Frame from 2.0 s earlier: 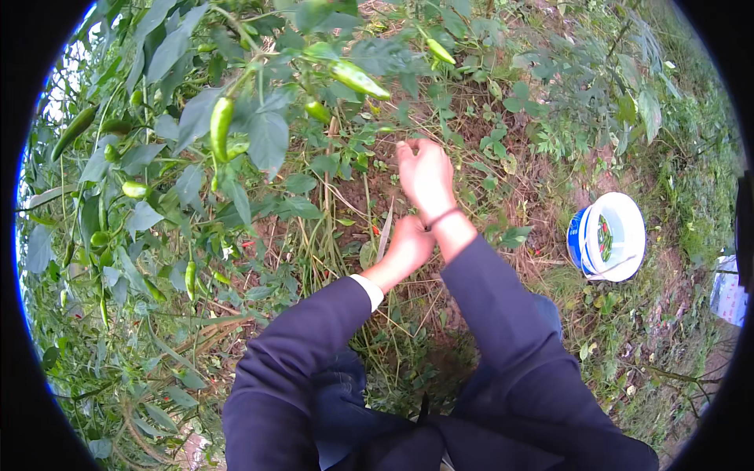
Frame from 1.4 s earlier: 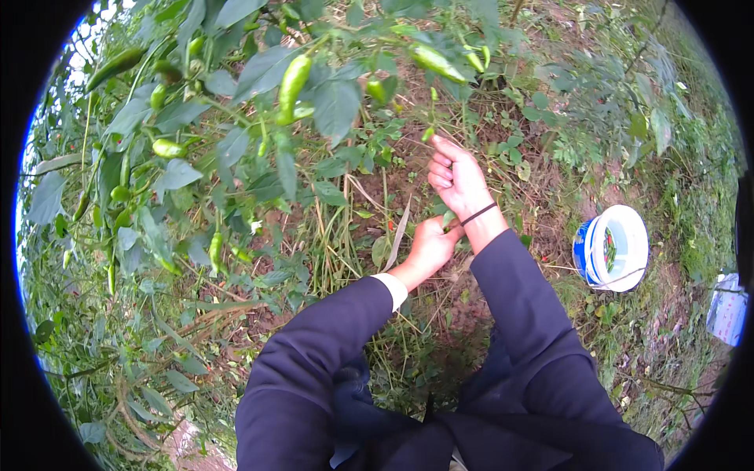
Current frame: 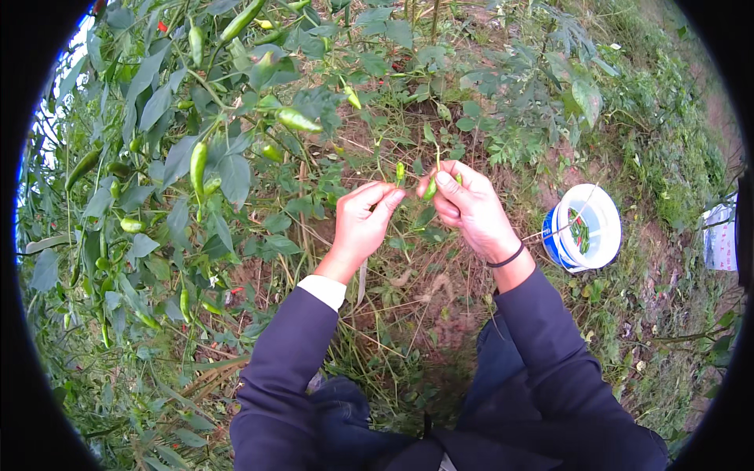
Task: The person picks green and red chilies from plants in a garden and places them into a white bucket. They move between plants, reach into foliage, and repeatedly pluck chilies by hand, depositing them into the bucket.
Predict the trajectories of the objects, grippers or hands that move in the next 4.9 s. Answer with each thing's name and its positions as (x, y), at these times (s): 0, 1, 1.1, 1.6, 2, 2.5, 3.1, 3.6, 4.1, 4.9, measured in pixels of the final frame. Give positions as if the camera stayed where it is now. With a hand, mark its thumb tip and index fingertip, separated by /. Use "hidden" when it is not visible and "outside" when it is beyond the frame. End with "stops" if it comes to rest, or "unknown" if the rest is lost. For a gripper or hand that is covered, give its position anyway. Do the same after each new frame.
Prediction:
handful of green chilies: (430, 190) (407, 305) (403, 324) (255, 312) (298, 321) (357, 330) (353, 331) (358, 341) (184, 300) (358, 308)
leafy chili branch: hidden (196, 291) (196, 291) (189, 292) (229, 317) (243, 308) (187, 301) (187, 301) (165, 306) (304, 295)
left hand: (400, 193)/(399, 190) (354, 324)/(350, 326) (315, 341)/(295, 332) (189, 315)/(187, 301) (234, 317)/(244, 317) (263, 312)/(269, 306) (327, 331)/(316, 318) (306, 324)/(299, 327) (178, 322)/(175, 314) (306, 287)/(301, 299)
right hand: (437, 176)/(427, 179) (393, 293)/(399, 307) (378, 293)/(389, 317) (222, 287)/(227, 300) (261, 342)/(268, 344) (339, 324)/(341, 337) (328, 352)/(332, 332) (329, 361)/(340, 345) (163, 281)/(171, 301) (360, 319)/(360, 307)

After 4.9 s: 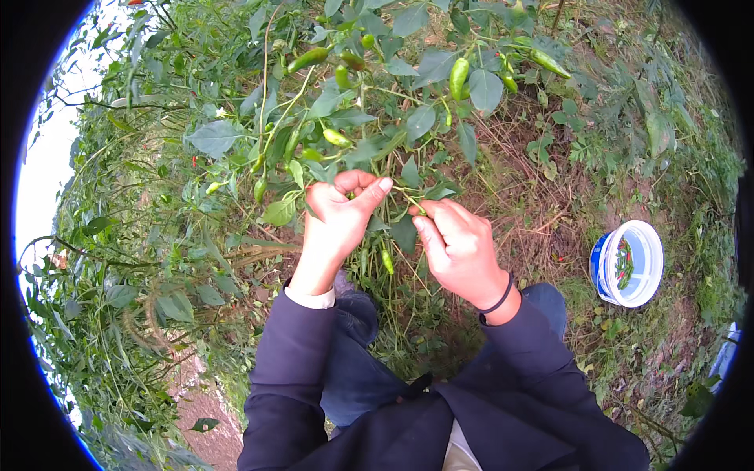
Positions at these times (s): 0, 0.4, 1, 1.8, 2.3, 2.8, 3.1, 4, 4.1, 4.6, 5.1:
handful of green chilies: (421, 212) (526, 230) (458, 288) (470, 290) (617, 291) hidden hidden hidden hidden hidden hidden
small bunch of green chilies: hidden hidden hidden hidden hidden hidden hidden (470, 305) (498, 334) hidden hidden
leafy chili branch: (384, 184) (395, 185) (430, 201) (436, 196) (443, 189) (475, 200) hidden hidden hidden hidden hidden
long leafy chili branch: (295, 106) (295, 106) (295, 106) (295, 106) (295, 106) (295, 106) (295, 106) (295, 106) (295, 106) (295, 106) (269, 49)
left hand: (386, 183)/(377, 193) (399, 187)/(390, 201) (435, 200)/(419, 216) (432, 194)/(422, 213) (434, 187)/(427, 211) (477, 212)/(473, 219) (474, 222)/(476, 224) (454, 331)/(472, 283) (332, 340)/(363, 297) (145, 101)/(155, 80) (288, 81)/(281, 50)
right hand: (419, 221)/(423, 212) (533, 198)/(516, 216) (449, 272)/(441, 284) (459, 262)/(446, 279) (625, 280)/(618, 281) (509, 283)/(511, 274) (434, 226)/(448, 218) (485, 271)/(458, 274) (495, 310)/(483, 324) (536, 403)/(531, 406) (549, 412)/(551, 405)

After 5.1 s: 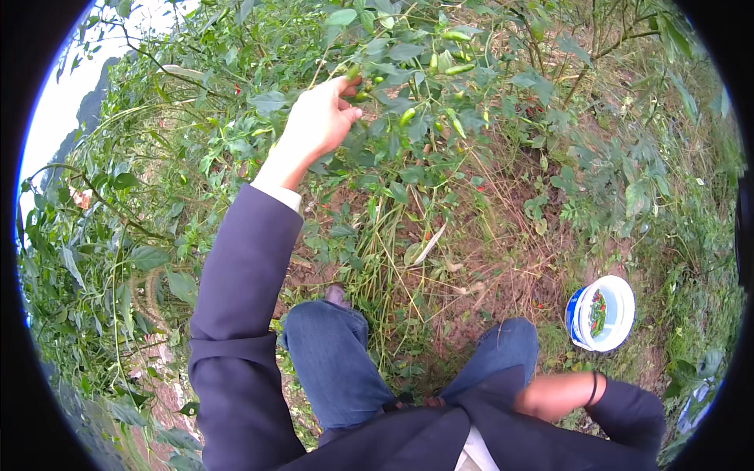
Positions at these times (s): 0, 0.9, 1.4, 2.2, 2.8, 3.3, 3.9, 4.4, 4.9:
handful of green chilies: hidden hidden hidden (481, 163) (474, 146) (482, 191) (520, 203) (511, 199) (528, 196)
long leafy chili branch: (351, 77) (408, 112) (409, 116) (396, 127) (413, 135) (413, 130) (403, 123) (413, 126) (408, 123)
left hand: (357, 109)/(356, 79) (410, 110)/(411, 122) (412, 112)/(417, 123) (424, 139)/(411, 133) (446, 168)/(446, 159) (439, 170)/(447, 158) (431, 148)/(434, 145) (463, 176)/(464, 153) (460, 175)/(458, 163)
right hand: (529, 423)/(530, 419) (414, 145)/(418, 145) (462, 143)/(458, 139) (447, 151)/(444, 160) (446, 132)/(447, 144) (443, 184)/(449, 162) (517, 167)/(503, 173) (482, 177)/(486, 169) (535, 164)/(533, 186)

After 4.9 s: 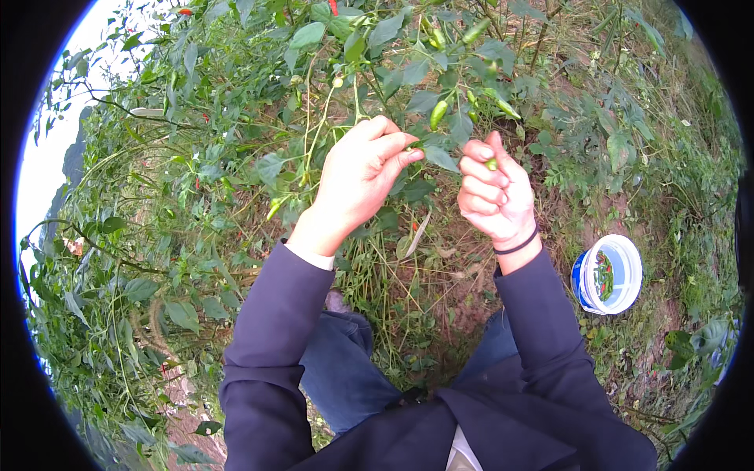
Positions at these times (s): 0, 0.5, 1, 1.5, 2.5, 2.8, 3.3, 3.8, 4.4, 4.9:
handful of green chilies: (490, 165) (494, 185) (497, 200) (513, 208) (548, 226) (518, 229) (544, 259) (506, 259) (529, 295) (554, 265)
long leafy chili branch: (358, 118) (376, 119) (421, 156) (434, 146) (448, 175) (450, 176) (439, 169) (460, 179) (481, 204) (448, 191)
left hand: (416, 158)/(412, 146) (452, 176)/(458, 159) (355, 151)/(346, 135) (450, 144)/(455, 158) (479, 188)/(479, 189) (481, 191)/(479, 190) (472, 183)/(468, 184) (494, 212)/(489, 193) (508, 239)/(507, 227) (478, 211)/(479, 213)
right hand: (492, 130)/(491, 153) (397, 186)/(397, 162) (469, 198)/(460, 206) (443, 196)/(437, 185) (550, 191)/(535, 190) (489, 223)/(491, 216) (554, 247)/(531, 257) (476, 245)/(486, 240) (502, 273)/(509, 269) (535, 247)/(530, 233)

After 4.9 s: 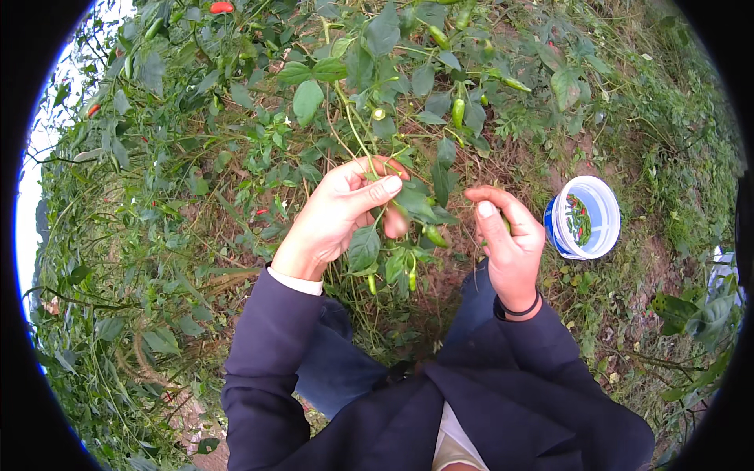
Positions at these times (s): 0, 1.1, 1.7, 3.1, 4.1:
handful of green chilies: (504, 224) (454, 231) (460, 238) hidden (397, 213)
long leafy chili branch: (370, 161) (363, 170) (352, 163) (340, 162) (225, 134)
thin vine with green pods: hidden hidden hidden (432, 198) (291, 214)
left hand: (400, 178)/(406, 179) (423, 225)/(419, 218) (402, 193)/(405, 190) (385, 171)/(393, 175) (191, 181)/(214, 166)
right hand: (478, 207)/(470, 191) (451, 191)/(429, 205) (430, 237)/(427, 204) (409, 252)/(417, 238) (370, 211)/(368, 206)

